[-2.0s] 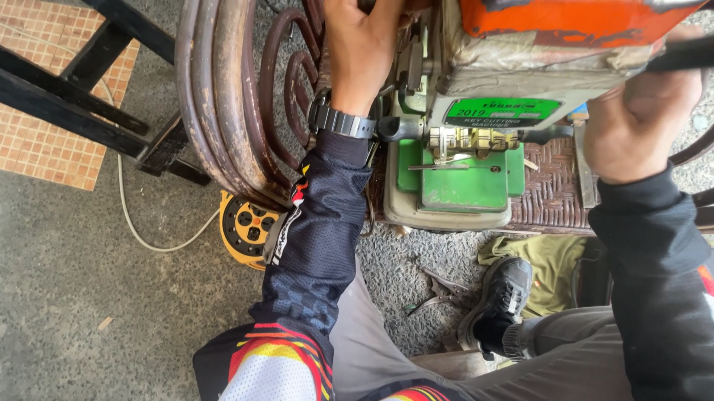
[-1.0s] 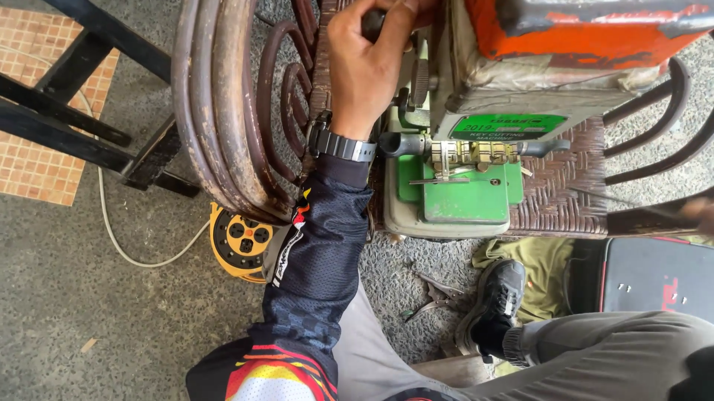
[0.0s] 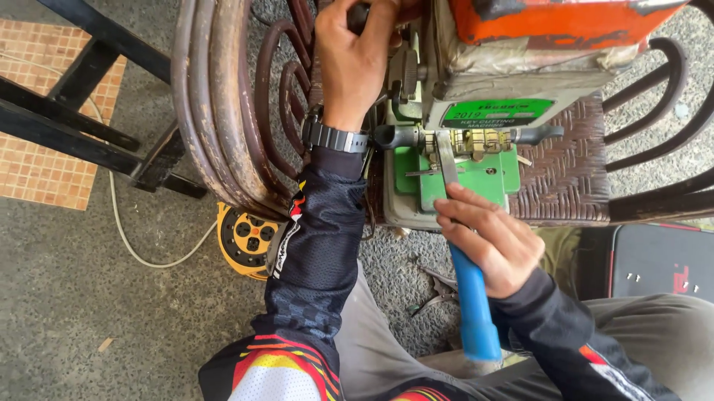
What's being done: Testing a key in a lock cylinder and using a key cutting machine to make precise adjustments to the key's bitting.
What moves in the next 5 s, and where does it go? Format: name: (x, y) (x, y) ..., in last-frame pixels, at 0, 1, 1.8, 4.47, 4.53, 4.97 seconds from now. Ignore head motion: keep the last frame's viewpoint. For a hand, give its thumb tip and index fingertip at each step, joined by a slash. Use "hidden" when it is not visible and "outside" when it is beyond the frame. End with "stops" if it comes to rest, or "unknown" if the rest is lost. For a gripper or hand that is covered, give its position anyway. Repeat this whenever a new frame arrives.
blue-handled metal file: (463, 243) (687, 165) (574, 146) stops
black carriage lever with rounded grip: (359, 18) (354, 15) (357, 9) hidden (358, 7) (360, 3)
long black cutter feed lever: hidden hidden outside (656, 97) (662, 95) hidden
left hand: outside/(397, 0) outside/(390, 15) outside/(393, 5) unknown
right hand: (446, 231)/(441, 226) (590, 229)/(589, 204) (592, 64)/(571, 23) (581, 64)/(614, 72) (583, 67)/(619, 70) (601, 65)/(577, 3)

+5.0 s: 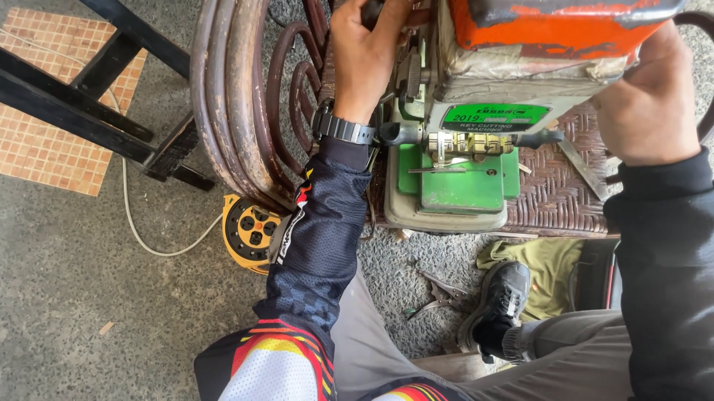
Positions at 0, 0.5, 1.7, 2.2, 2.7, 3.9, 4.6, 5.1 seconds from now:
brass key blade: (441, 148) (441, 148) hidden outside (635, 317) (600, 233) (582, 247) (594, 246)
silver lock cylinder: hidden hidden (410, 239) (410, 239) hidden (582, 234) (592, 240) (597, 248)
black carriage lever with rounded grip: (371, 11) (394, 47) stops
black clamp wing knob: (397, 134) (402, 134) (409, 141) stops
left hand: outside/(407, 7) (404, 150)/(398, 121) (408, 264)/(402, 267) (411, 269)/(420, 252) (424, 270)/(416, 267) (564, 246)/(566, 221) (570, 251)/(581, 225) (564, 254)/(579, 232)
right hand: (597, 80)/(576, 20) (446, 178)/(450, 164) (600, 344)/(598, 364) outside (644, 335)/(647, 331) (613, 246)/(612, 229) (590, 235)/(578, 250) (604, 243)/(595, 251)

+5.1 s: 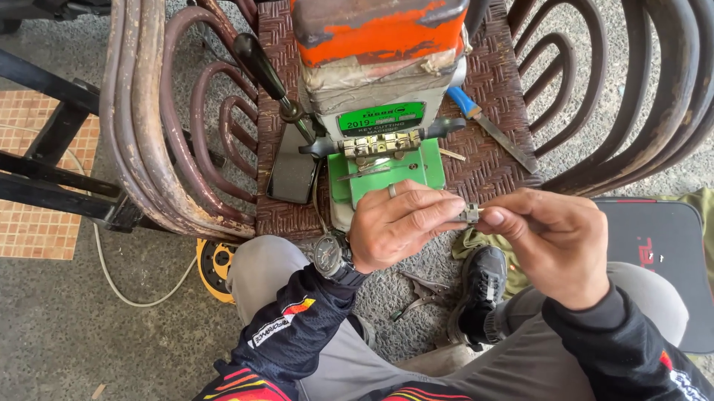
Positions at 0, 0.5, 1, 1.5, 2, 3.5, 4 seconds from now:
brass key blade: (480, 213) (486, 211) (482, 213) (482, 213) (483, 214) (480, 216) (527, 198)
silver lock cylinder: (460, 214) (446, 208) (459, 216) (449, 216) (448, 216) (456, 219) (446, 208)
left hand: (460, 226)/(457, 202) (452, 222)/(446, 198) (463, 230)/(460, 207) (461, 231)/(449, 186) (460, 227)/(451, 191) (459, 233)/(455, 210) (451, 226)/(442, 204)
right hand: (491, 208)/(489, 217) (503, 221)/(507, 208) (489, 217)/(486, 219) (483, 218)/(481, 220) (482, 219)/(482, 215) (484, 215)/(486, 215) (538, 210)/(553, 204)

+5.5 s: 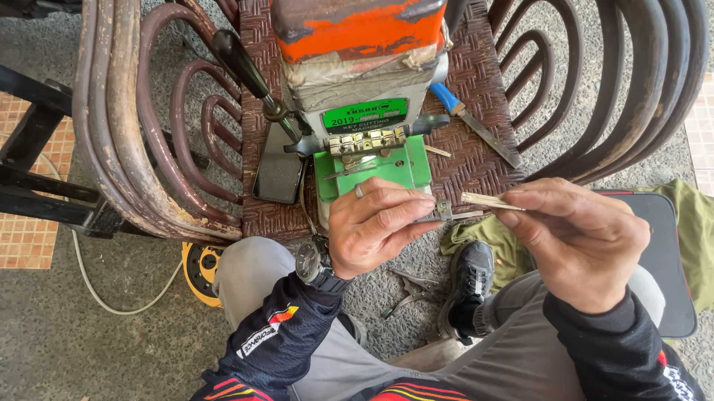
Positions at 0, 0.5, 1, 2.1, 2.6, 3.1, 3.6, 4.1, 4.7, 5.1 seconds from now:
brass key blade: (491, 202) (490, 190) (490, 174) (335, 153) (336, 148) (338, 148) stops
silver lock cylinder: (434, 212) hidden hidden (346, 237) stops
black carriage lever with rounded grip: (239, 62) (239, 62) (239, 62) (239, 62) (239, 62) (239, 62) (239, 62) (239, 62) (242, 37) (243, 38)
long black cutter feed lever: (455, 14) (455, 14) (455, 14) (455, 14) (455, 14) (455, 14) (455, 14) (455, 14) outside (485, 42)
black clamp wing knob: (306, 146) (306, 146) (306, 146) (310, 143) (308, 143) (307, 144) (323, 143) (308, 142) (298, 141) (298, 141)
left hand: (441, 225)/(428, 205) (431, 259)/(426, 261) (404, 252)/(405, 255) (295, 135)/(306, 146) (301, 138)/(307, 137) (310, 156)/(302, 135) (311, 141)/(326, 160) (292, 125)/(282, 119) (280, 9)/(271, 49) (278, 10)/(273, 44)
right hand: (501, 210)/(512, 201) (502, 203)/(514, 192) (497, 194)/(510, 178) (354, 160)/(348, 165) (356, 162)/(346, 162) (356, 163)/(347, 161) (359, 165)/(347, 163) (419, 133)/(411, 124) (461, 76)/(445, 50) (430, 53)/(435, 22)

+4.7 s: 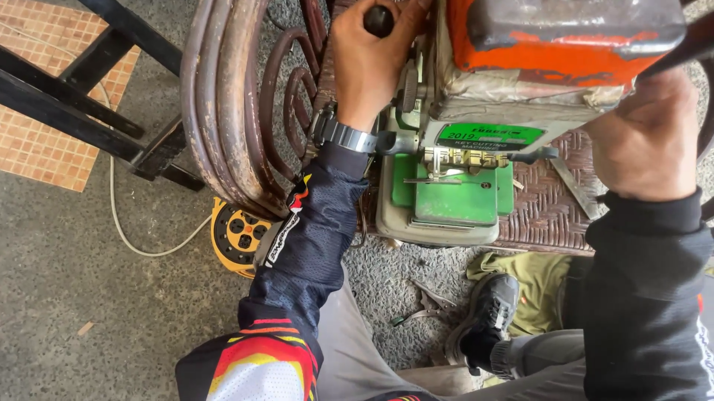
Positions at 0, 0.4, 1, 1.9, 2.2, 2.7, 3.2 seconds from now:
long black cutter feed lever: (684, 47) (674, 97) (663, 130) (661, 140) stops
left hand: outside/(395, 40) outside/(399, 35) (414, 1)/(392, 27) (407, 8)/(386, 33) (408, 9)/(403, 22) (406, 9)/(400, 26) (407, 8)/(398, 24)
right hand: (591, 117)/(589, 86) (572, 86)/(593, 54) (575, 98)/(597, 94) (577, 99)/(598, 110) (583, 94)/(597, 110) (580, 95)/(595, 104) (577, 98)/(599, 93)

